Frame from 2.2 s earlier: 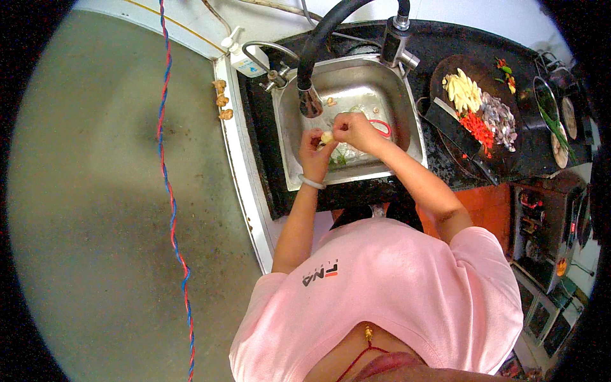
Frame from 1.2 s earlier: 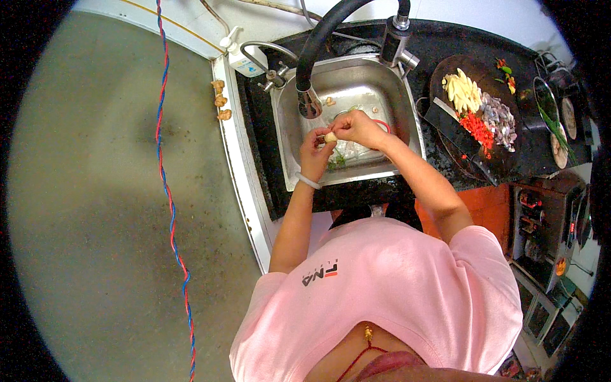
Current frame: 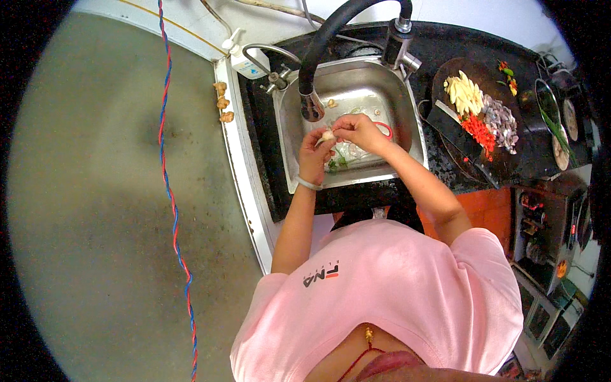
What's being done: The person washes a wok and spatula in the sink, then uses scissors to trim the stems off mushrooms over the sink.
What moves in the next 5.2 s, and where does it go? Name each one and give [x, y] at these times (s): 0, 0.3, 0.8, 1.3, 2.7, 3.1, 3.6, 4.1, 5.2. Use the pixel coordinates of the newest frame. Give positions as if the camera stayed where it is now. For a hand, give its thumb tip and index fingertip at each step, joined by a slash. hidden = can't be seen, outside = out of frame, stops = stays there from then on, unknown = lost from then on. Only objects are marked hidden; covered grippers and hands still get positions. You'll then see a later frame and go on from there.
red-handled scissors: [378, 128] [378, 128] [358, 135] [358, 158] [369, 162] [368, 159] [366, 131] stops
small pale round mushroom: [327, 136] [320, 135] [311, 143] [318, 135] [323, 133] [321, 136] [325, 134] [318, 134] [317, 132]
small brownish round mushroom: hidden [321, 152] [311, 160] [321, 152] [324, 151] [324, 151] [325, 151] [319, 155] [318, 152]
left hand: [332, 141]/[327, 130] [321, 139]/[319, 130] [308, 144]/[307, 135] [314, 136]/[315, 130] [321, 135]/[321, 129] [324, 139]/[321, 130] [326, 134]/[327, 127] [316, 140]/[316, 128] [317, 135]/[313, 128]
right hand: [336, 132]/[335, 133] [349, 125]/[350, 125] [366, 144]/[364, 129] [366, 165]/[363, 142] [366, 170]/[370, 144] [369, 166]/[370, 143] [366, 136]/[372, 124] [330, 138]/[326, 130] [329, 136]/[332, 134]

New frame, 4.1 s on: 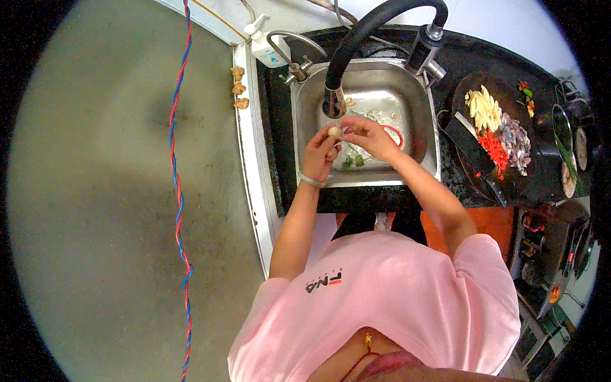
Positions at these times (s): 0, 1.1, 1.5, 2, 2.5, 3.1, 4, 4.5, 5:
left hand: [331, 137]/[332, 125] [333, 132]/[329, 124] [335, 135]/[331, 130] [331, 133]/[331, 126] [334, 132]/[336, 126] [325, 127]/[331, 123] [328, 130]/[336, 127] [324, 130]/[334, 125] [326, 121]/[335, 119]
right hand: [346, 137]/[342, 128] [345, 135]/[348, 132] [344, 132]/[345, 133] [341, 130]/[344, 132] [344, 132]/[348, 133] [345, 124]/[346, 125] [341, 131]/[345, 131] [349, 122]/[349, 119] [338, 137]/[339, 130]

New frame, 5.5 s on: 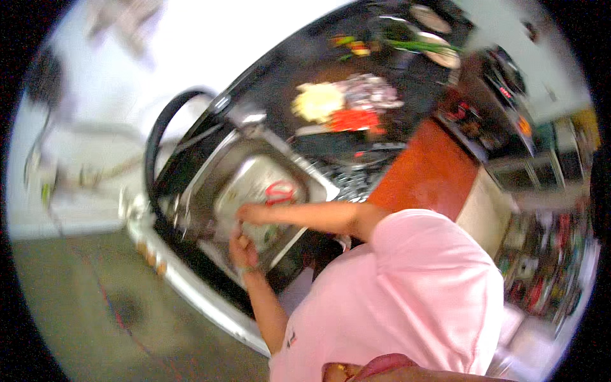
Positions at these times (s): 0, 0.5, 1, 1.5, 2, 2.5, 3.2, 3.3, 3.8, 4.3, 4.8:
red-handled scissors: [277, 196] [276, 196] [274, 206] [279, 239] [280, 246] [276, 250] [269, 255] [270, 255] [267, 252] [278, 224] [274, 243]
small pale round mushroom: [236, 242] [238, 248] [251, 249] [256, 243] [251, 247] hidden hidden hidden [246, 243] stops
left hand: [240, 234]/[239, 225] [225, 239]/[228, 231] [231, 241]/[241, 235] [225, 237]/[243, 232] [215, 244]/[238, 236] [213, 242]/[235, 238] [217, 238]/[232, 237] [221, 235]/[233, 236] [222, 233]/[232, 233] [223, 235]/[228, 233] [230, 233]/[229, 233]
right hand: [244, 222]/[242, 220] [277, 210]/[265, 192] [279, 215]/[279, 202] [292, 244]/[282, 220] [292, 249]/[279, 225] [291, 243]/[284, 233] [283, 252]/[279, 245] [283, 253]/[279, 246] [273, 259]/[280, 259] [276, 227]/[282, 215] [281, 244]/[279, 223]

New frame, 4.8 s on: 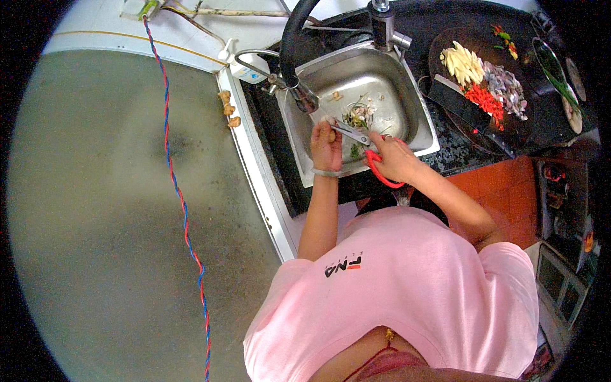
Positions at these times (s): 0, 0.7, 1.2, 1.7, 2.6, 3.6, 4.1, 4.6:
red-handled scissors: [370, 150] [366, 155] [361, 149] [371, 136] [367, 154] [365, 143] [370, 148] [372, 151]
small brownish round mushroom: [327, 122] [324, 125] [325, 125] [319, 131] [321, 131] [326, 129] stops
left hand: [324, 123]/[324, 123] [320, 127]/[317, 128] [319, 131]/[322, 125] [315, 133]/[314, 128] [319, 132]/[317, 133] [316, 128]/[321, 123] [310, 130]/[318, 127] [317, 129]/[321, 127]
right hand: [368, 159]/[376, 140] [361, 167]/[361, 155] [364, 136]/[353, 155] [361, 143]/[367, 137] [364, 163]/[365, 154] [357, 151]/[368, 157] [368, 161]/[372, 134] [371, 164]/[369, 140]

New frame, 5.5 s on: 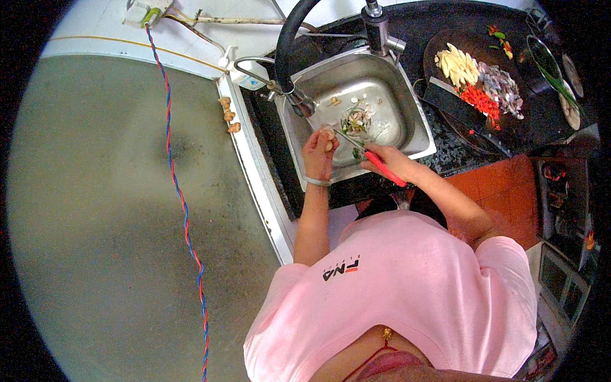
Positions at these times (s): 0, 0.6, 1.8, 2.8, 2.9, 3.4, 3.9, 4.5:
red-handled scissors: [368, 155] [370, 159] [373, 147] [353, 139] [356, 150] [359, 151] [359, 149] [357, 130]
small brownish round mushroom: [327, 134] [327, 139] [324, 133] [314, 137] [314, 137] [317, 137] [318, 134] [318, 139]
left hand: [323, 132]/[327, 129] [323, 136]/[327, 134] [312, 131]/[319, 127] [306, 136]/[310, 135] [307, 137]/[311, 135] [311, 136]/[313, 135] [308, 134]/[315, 129] [309, 135]/[317, 135]
right hand: [364, 169]/[368, 154] [367, 170]/[368, 150] [366, 153]/[369, 145] [347, 147]/[349, 148] [348, 158]/[352, 144] [357, 164]/[358, 143] [354, 157]/[356, 159] [347, 137]/[352, 140]

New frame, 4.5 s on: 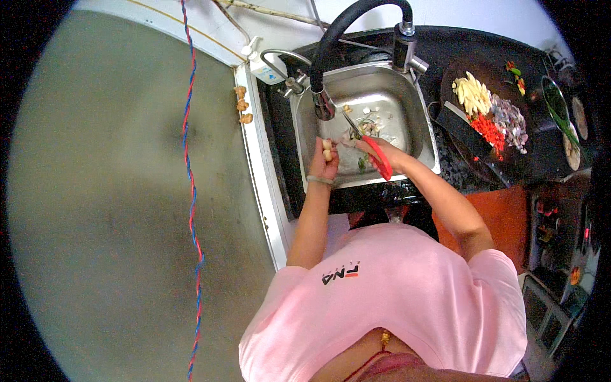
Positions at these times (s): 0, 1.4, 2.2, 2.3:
red-handled scissors: [368, 141] [348, 135] [357, 126] [358, 126]
right hand: [357, 146]/[360, 150] [335, 134]/[337, 136] [345, 136]/[350, 140] [348, 139]/[354, 142]

